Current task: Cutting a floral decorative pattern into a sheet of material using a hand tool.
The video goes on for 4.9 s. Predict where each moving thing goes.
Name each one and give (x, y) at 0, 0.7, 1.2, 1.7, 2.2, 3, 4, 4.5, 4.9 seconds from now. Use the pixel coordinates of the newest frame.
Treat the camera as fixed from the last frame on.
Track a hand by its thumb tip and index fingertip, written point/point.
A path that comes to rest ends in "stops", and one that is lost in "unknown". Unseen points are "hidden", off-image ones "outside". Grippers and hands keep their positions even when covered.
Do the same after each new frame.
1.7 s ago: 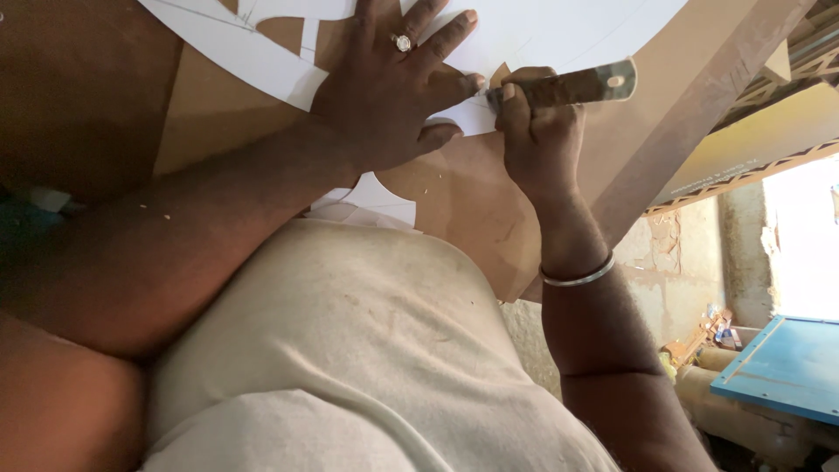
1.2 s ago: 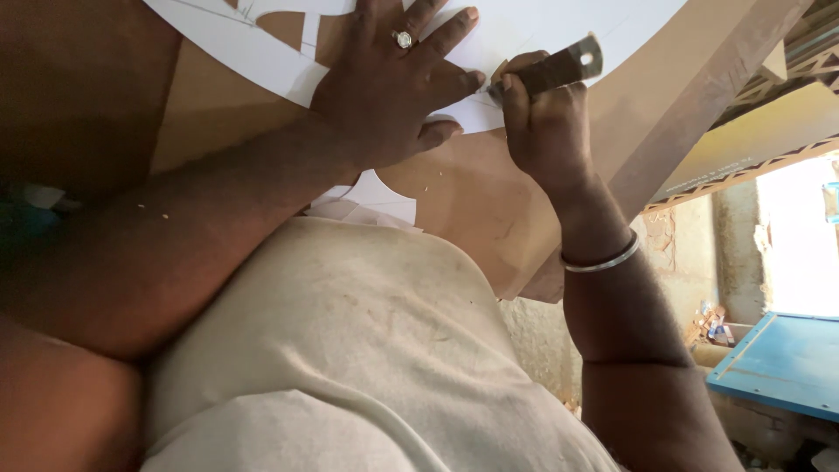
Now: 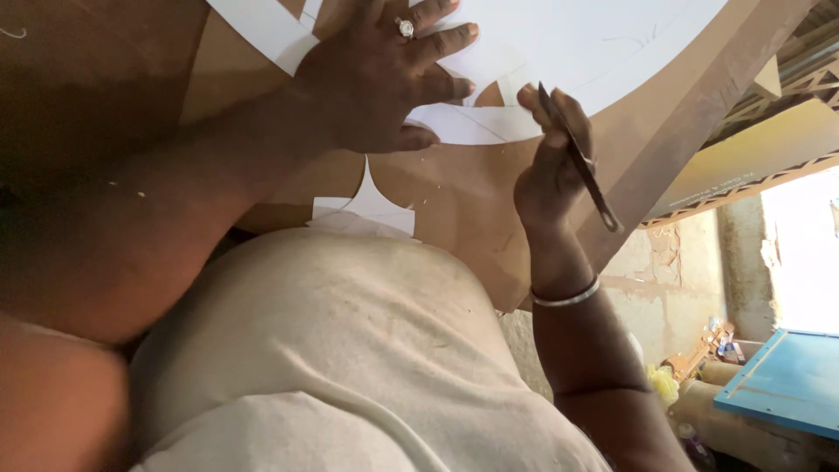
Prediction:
flat metal cutting knife: (579, 160) (478, 227) (498, 191) (528, 74) (524, 72) (505, 79) (501, 91) (529, 108) (532, 108)
round white floral stencil sheet: (537, 37) (629, 72) (625, 80) (631, 89) (629, 90) (619, 77) (618, 73) (626, 58) (636, 46)
left hand: (431, 142)/(461, 91) (428, 93)/(438, 20) unknown
right hand: (558, 135)/(554, 100) (472, 157)/(467, 131) (467, 184)/(456, 157) (480, 63)/(472, 63) (477, 61)/(469, 66) (464, 67)/(457, 73) (460, 78)/(452, 82) (480, 89)/(475, 87) (489, 85)/(489, 74)

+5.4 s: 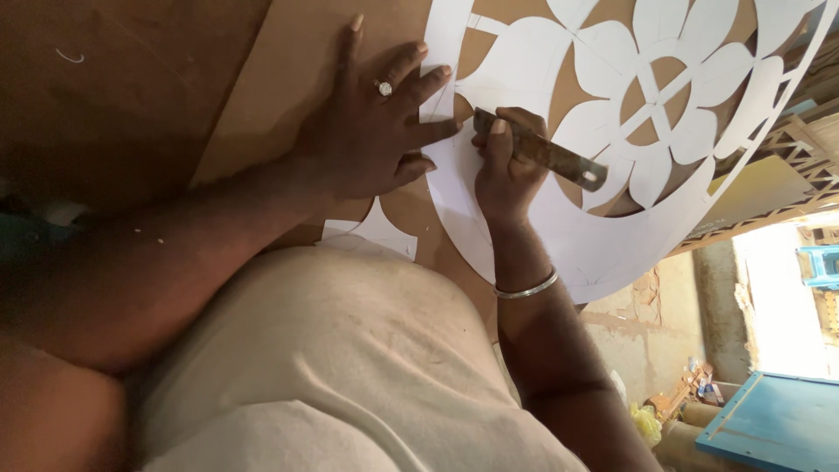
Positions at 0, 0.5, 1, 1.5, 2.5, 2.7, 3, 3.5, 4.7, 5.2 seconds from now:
flat metal cutting knife: (540, 149) (557, 192) (540, 203) (538, 201) (597, 149) (598, 126) (598, 79) (616, 207) (581, 159) (580, 149)
round white floral stencil sheet: (640, 105) (638, 105) (645, 100) (647, 100) (629, 70) (614, 53) (526, 75) (536, 67) (531, 86) (531, 87)
left hand: (429, 170)/(451, 122) (429, 170)/(441, 96) (429, 175)/(449, 132) (427, 172)/(446, 128) (437, 179)/(451, 121) (435, 182)/(446, 120) (413, 190)/(418, 133) (409, 184)/(421, 128) (469, 193)/(491, 108) (468, 192)/(490, 107)
right hand: (501, 125)/(500, 114) (525, 163)/(530, 149) (511, 175)/(516, 161) (510, 174)/(514, 161) (571, 119)/(575, 104) (575, 97)/(579, 80) (572, 54)/(566, 38) (596, 177)/(594, 166) (546, 146)/(536, 143) (545, 141)/(532, 144)

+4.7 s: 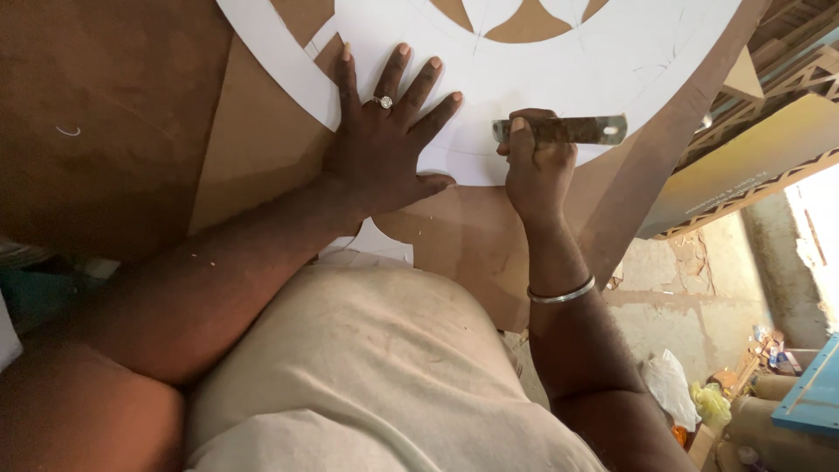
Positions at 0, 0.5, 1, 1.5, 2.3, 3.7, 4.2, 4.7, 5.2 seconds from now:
flat metal cutting knife: (560, 130) (557, 119) (560, 123) (552, 107) (541, 134) (554, 109) (545, 93) (535, 121) (529, 129)
right hand: (521, 123)/(511, 122) (519, 118)/(507, 123) (518, 118)/(508, 122) (514, 112)/(504, 121) (507, 141)/(498, 154) (510, 107)/(499, 115) (505, 101)/(495, 111) (496, 127)/(489, 144) (492, 140)/(487, 155)

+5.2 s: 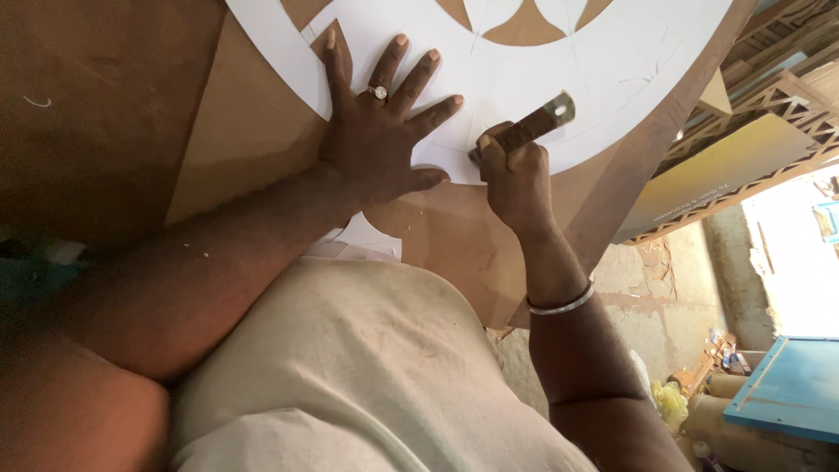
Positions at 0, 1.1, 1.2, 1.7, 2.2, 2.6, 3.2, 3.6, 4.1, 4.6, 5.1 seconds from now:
flat metal cutting knife: (524, 130) (549, 63) (550, 53) (545, 55) (545, 52) (545, 49) (542, 36) stops
round white floral stencil sheet: (492, 63) (464, 65) (463, 62) (460, 64) stops
left hand: (442, 182)/(457, 99) (420, 174)/(437, 78) (421, 174)/(437, 75) (421, 175)/(436, 75) (422, 174)/(436, 74) (422, 175)/(437, 74) (419, 171)/(432, 71) (418, 171)/(432, 70) (417, 170)/(433, 68) stops
right hand: (489, 139)/(482, 153) (505, 57)/(494, 61) (504, 49)/(492, 57) (503, 48)/(488, 58) (503, 47)/(489, 54) (501, 46)/(482, 66) (500, 48)/(483, 59) (497, 46)/(481, 59) (498, 49)/(482, 61) (498, 51)/(480, 61) (499, 53)/(483, 76)

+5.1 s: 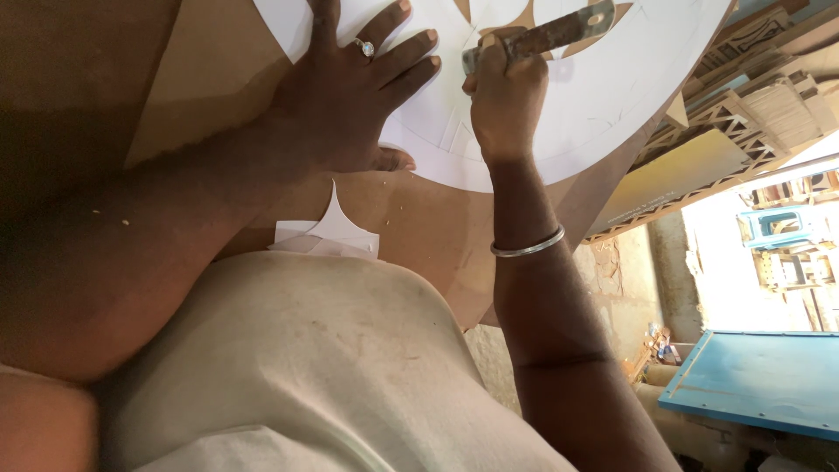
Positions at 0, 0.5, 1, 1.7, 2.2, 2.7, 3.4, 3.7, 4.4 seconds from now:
flat metal cutting knife: (539, 39) (541, 39) (536, 46) (528, 54) (525, 58) (519, 62) (567, 103) (515, 150) (373, 212)
round white floral stencil sheet: (454, 59) (456, 54) (457, 51) (463, 51) (477, 43) (483, 43) outside outside (551, 81)
left hand: (406, 162)/(431, 55) (409, 159)/(436, 52) (408, 160)/(435, 53) (407, 160)/(436, 56) (408, 162)/(436, 55) (409, 163)/(435, 56) (397, 161)/(420, 45) (377, 164)/(395, 27) outside
right hand: (496, 50)/(478, 72) (496, 53)/(478, 78) (487, 55)/(475, 77) (484, 67)/(476, 75) (480, 75)/(475, 86) (477, 83)/(475, 99) (532, 78)/(531, 61) (517, 101)/(523, 69) (366, 174)/(353, 130)

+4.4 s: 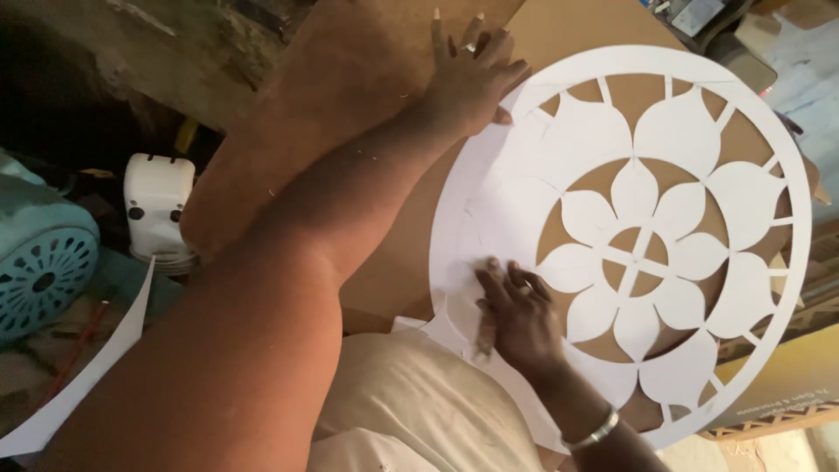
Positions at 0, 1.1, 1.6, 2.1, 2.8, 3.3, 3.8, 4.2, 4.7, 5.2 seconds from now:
flat metal cutting knife: (486, 328) (610, 131) (612, 130) (596, 124) (572, 133) (550, 150) (546, 154) (541, 156) (537, 162) (542, 167)
round white floral stencil sheet: (629, 260) (619, 249) (619, 248) (628, 243) (551, 240) (562, 248) (571, 256) (574, 257) (579, 256) (593, 255)
left hand: (502, 134)/(520, 67) (530, 180)/(541, 122) (532, 179)/(539, 119) (531, 179)/(535, 120) (525, 182)/(526, 131) unknown
right hand: (486, 300)/(485, 269) (578, 135)/(573, 152) (580, 126)/(570, 137) (576, 128)/(565, 144) (569, 133)/(563, 151) (562, 140)/(558, 160) (557, 135)/(555, 152) (553, 142)/(549, 156) (549, 147)/(545, 163) (547, 152)/(549, 165)

